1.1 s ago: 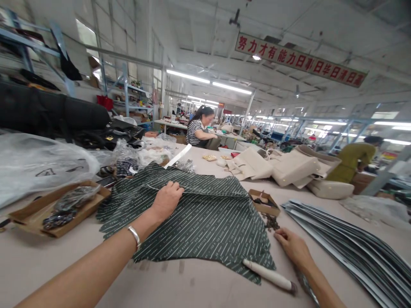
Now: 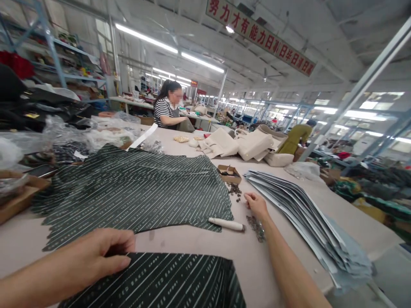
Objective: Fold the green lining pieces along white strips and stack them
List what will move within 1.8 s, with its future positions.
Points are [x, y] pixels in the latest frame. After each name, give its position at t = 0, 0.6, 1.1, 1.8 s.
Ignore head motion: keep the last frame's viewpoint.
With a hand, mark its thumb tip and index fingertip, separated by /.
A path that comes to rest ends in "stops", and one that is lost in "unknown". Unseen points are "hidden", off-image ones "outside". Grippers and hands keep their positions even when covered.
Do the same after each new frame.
green striped lining piece with white strip: [164, 282] outside outside outside
left hand: [128, 257]/[121, 266] [151, 274]/[155, 264] [169, 285]/[165, 286] [162, 289]/[170, 288]
right hand: [243, 191]/[243, 191] [173, 284]/[166, 282] [175, 280]/[174, 282] [173, 287]/[169, 293]

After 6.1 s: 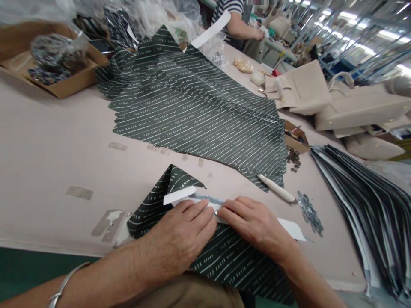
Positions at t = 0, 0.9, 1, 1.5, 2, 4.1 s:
green striped lining piece with white strip: [215, 244] [221, 242] [223, 242] [224, 244] [217, 241] [207, 249]
white-wrapped hand tool with metal tip: [277, 189] [277, 189] [272, 185] [331, 195] [249, 214] [225, 209]
right hand: [225, 219]/[220, 217] [259, 188]/[256, 178] [268, 182]/[268, 173] [349, 195]/[332, 186] [288, 190]/[278, 216] [198, 190]/[215, 220]

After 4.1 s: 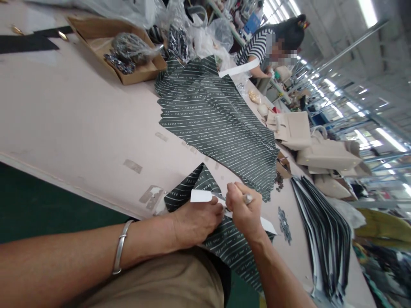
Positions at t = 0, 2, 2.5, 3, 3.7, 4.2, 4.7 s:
green striped lining piece with white strip: [222, 231] outside [356, 234] [336, 212] stops
green striped lining piece with white strip: [222, 133] [222, 133] [222, 133] [222, 133] [214, 139] [230, 142] [221, 173]
white-wrapped hand tool with metal tip: [239, 204] [272, 200] [272, 200] [272, 200] [270, 199] [270, 193] [271, 197]
right hand: [229, 185]/[237, 208] outside [343, 218]/[349, 220] [279, 188]/[275, 186] [273, 201]/[267, 199] [277, 193]/[272, 193] [285, 193]/[281, 192]

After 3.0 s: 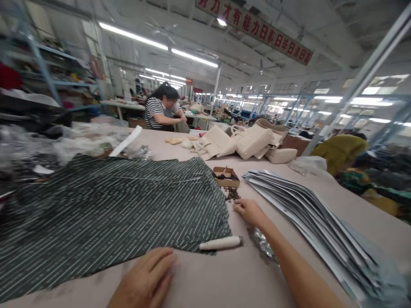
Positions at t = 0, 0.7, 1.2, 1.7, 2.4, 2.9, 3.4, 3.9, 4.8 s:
green striped lining piece with white strip: [122, 218] [114, 229] [108, 236] [103, 301] outside outside outside outside outside
white-wrapped hand tool with metal tip: [221, 244] [213, 246] [213, 236] [218, 238] [219, 251] stops
left hand: [166, 271]/[174, 255] [130, 204]/[133, 203] [101, 218]/[102, 214] unknown
right hand: [233, 207]/[230, 206] [219, 246]/[214, 246] [222, 225]/[219, 229] [229, 217]/[229, 216] outside outside outside outside outside

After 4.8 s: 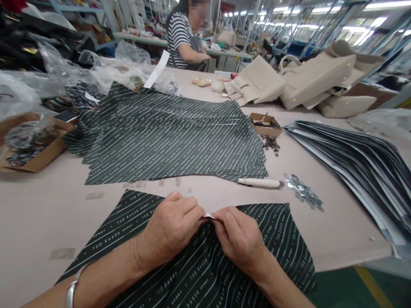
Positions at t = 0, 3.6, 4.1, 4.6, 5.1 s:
green striped lining piece with white strip: [199, 257] hidden [206, 242] [187, 251] [186, 248]
small silver washer: hidden [299, 192] [305, 193] [209, 204] [208, 205]
right hand: [216, 220]/[211, 222] [310, 205]/[298, 195] [303, 196]/[299, 194] [216, 202]/[211, 202] [208, 200]/[198, 205]

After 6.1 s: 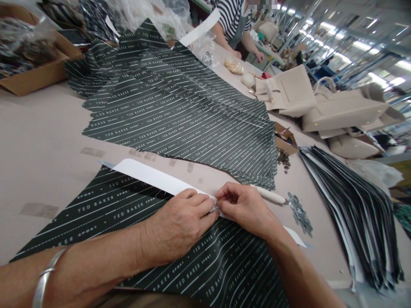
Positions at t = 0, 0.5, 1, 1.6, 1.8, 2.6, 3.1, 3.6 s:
green striped lining piece with white strip: [186, 244] [186, 238] [188, 242] [187, 234] [187, 232] [182, 238] [179, 239] [180, 241]
white-wrapped hand tool with metal tip: [269, 195] [261, 190] [308, 194] [247, 216] [247, 214] [239, 188] [209, 188] [243, 202]
left hand: [208, 223]/[216, 216] [208, 222]/[219, 211] [208, 220]/[220, 212] [212, 220]/[220, 211] [212, 220]/[220, 210] [211, 221]/[213, 217] [205, 216]/[214, 213] [207, 219]/[205, 222]
right hand: [223, 206]/[217, 205] [245, 189]/[240, 183] [316, 193]/[317, 187] [291, 193]/[280, 218] [288, 189]/[279, 216] [229, 161]/[231, 195] [187, 167]/[205, 196] [254, 175]/[255, 207]

